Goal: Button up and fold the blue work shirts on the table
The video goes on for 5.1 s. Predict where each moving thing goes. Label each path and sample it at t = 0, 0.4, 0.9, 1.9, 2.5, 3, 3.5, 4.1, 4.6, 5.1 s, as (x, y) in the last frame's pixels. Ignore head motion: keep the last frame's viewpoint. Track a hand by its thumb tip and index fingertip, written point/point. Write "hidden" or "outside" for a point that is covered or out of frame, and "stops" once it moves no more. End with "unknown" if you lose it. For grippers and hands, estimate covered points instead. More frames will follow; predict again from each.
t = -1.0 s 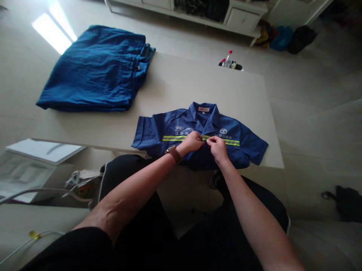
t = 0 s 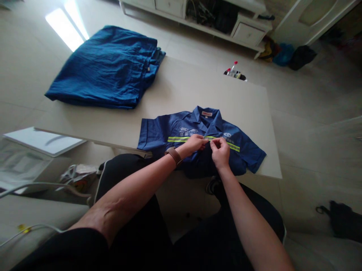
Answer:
navy work shirt with thin reflective stripe: (205, 146) (205, 147) (200, 149) (207, 132) (203, 133) (204, 133) (205, 135) stops
left hand: (210, 141)/(205, 144) (207, 146)/(204, 148) (196, 153)/(195, 138) (198, 155)/(209, 144) (199, 155)/(208, 146) (169, 106)/(160, 100) (166, 102)/(162, 101) (191, 115)/(197, 109) (188, 127)/(192, 117) (192, 114)/(193, 103)
right hand: (211, 141)/(212, 143) (211, 142)/(212, 144) (207, 147)/(208, 143) (260, 127)/(262, 130) (227, 129)/(228, 125) (240, 126)/(248, 122) (251, 115)/(254, 113) (230, 144)/(229, 135) (230, 144)/(229, 135) (230, 139)/(229, 130)

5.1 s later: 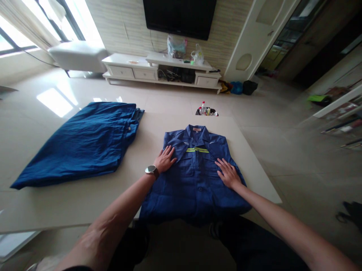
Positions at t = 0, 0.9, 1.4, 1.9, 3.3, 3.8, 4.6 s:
navy work shirt with thin reflective stripe: (196, 173) (191, 165) (194, 168) (198, 178) (188, 194) (192, 183) (233, 150)
left hand: (176, 158)/(175, 147) (172, 143)/(171, 135) (149, 201)/(137, 194) (157, 215)/(155, 213) (167, 202)/(166, 187) (164, 188)/(167, 172) (120, 236)/(118, 222)
right hand: (219, 171)/(215, 162) (210, 155)/(207, 147) (214, 165)/(209, 158) unknown

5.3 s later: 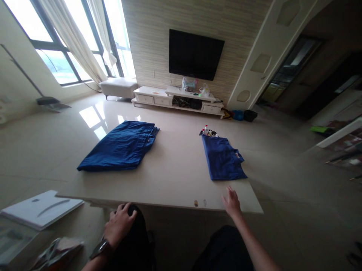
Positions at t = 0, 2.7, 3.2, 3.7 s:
bright blue work shirt with wide reflective stripe: (120, 146) (115, 113) (170, 189) (184, 210)
left hand: (134, 210)/(132, 204) (78, 97)/(82, 97) (204, 193)/(211, 202) (182, 244)/(182, 233)

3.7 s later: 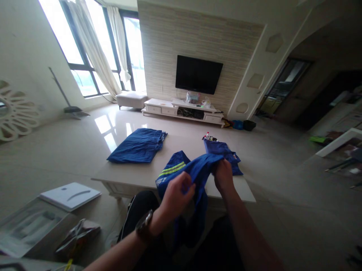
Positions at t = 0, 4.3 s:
bright blue work shirt with wide reflective stripe: (191, 181) (197, 108)
left hand: (193, 184)/(192, 181) (141, 88)/(145, 92)
right hand: (213, 155)/(211, 163) (285, 98)/(288, 95)

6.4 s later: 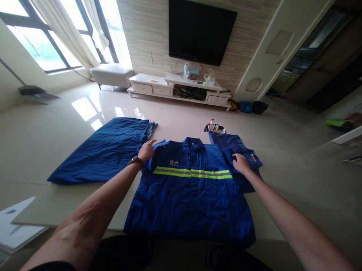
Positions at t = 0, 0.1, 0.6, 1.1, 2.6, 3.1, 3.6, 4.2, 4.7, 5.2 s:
bright blue work shirt with wide reflective stripe: (191, 190) (191, 190) (191, 190) (195, 190) (194, 183) (197, 188) (199, 188) (204, 196) (195, 192) (192, 190)
left hand: (154, 151)/(158, 142) (161, 148)/(166, 138) (149, 153)/(151, 148) (134, 136)/(125, 141) outside (196, 235)/(197, 239) (199, 230)/(198, 238) (194, 237)/(192, 249) (189, 240)/(183, 249) (186, 259)/(177, 267)
right hand: (234, 161)/(231, 156) (228, 155)/(225, 149) (237, 153)/(237, 151) (260, 152)/(263, 151) (200, 231)/(200, 234) (204, 238)/(204, 244) (203, 234)/(199, 231) (221, 230)/(211, 219) (226, 229)/(215, 218) (223, 252)/(223, 248)

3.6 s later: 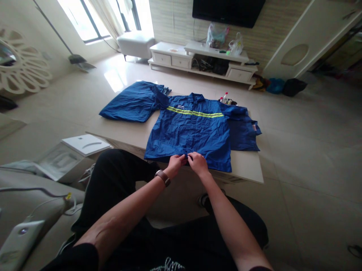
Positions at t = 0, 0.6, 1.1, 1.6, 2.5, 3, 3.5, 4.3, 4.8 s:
bright blue work shirt with wide reflective stripe: (191, 129) (191, 128) (188, 131) (187, 134) (184, 135) (183, 137) (184, 134) (183, 136) (185, 138)
left hand: (186, 155)/(185, 158) (180, 147)/(177, 154) (179, 159)/(175, 164) (175, 169)/(170, 173) (173, 169)/(168, 176) (169, 169)/(165, 176) (171, 167)/(168, 176) (174, 169)/(171, 174) (181, 168)/(180, 172)
right hand: (189, 157)/(187, 157) (200, 152)/(195, 148) (204, 154)/(198, 149) (201, 173)/(202, 171) (227, 138)/(228, 133) (226, 143)/(228, 136) (228, 130)/(230, 127) (181, 170)/(180, 171) (184, 164)/(185, 166)

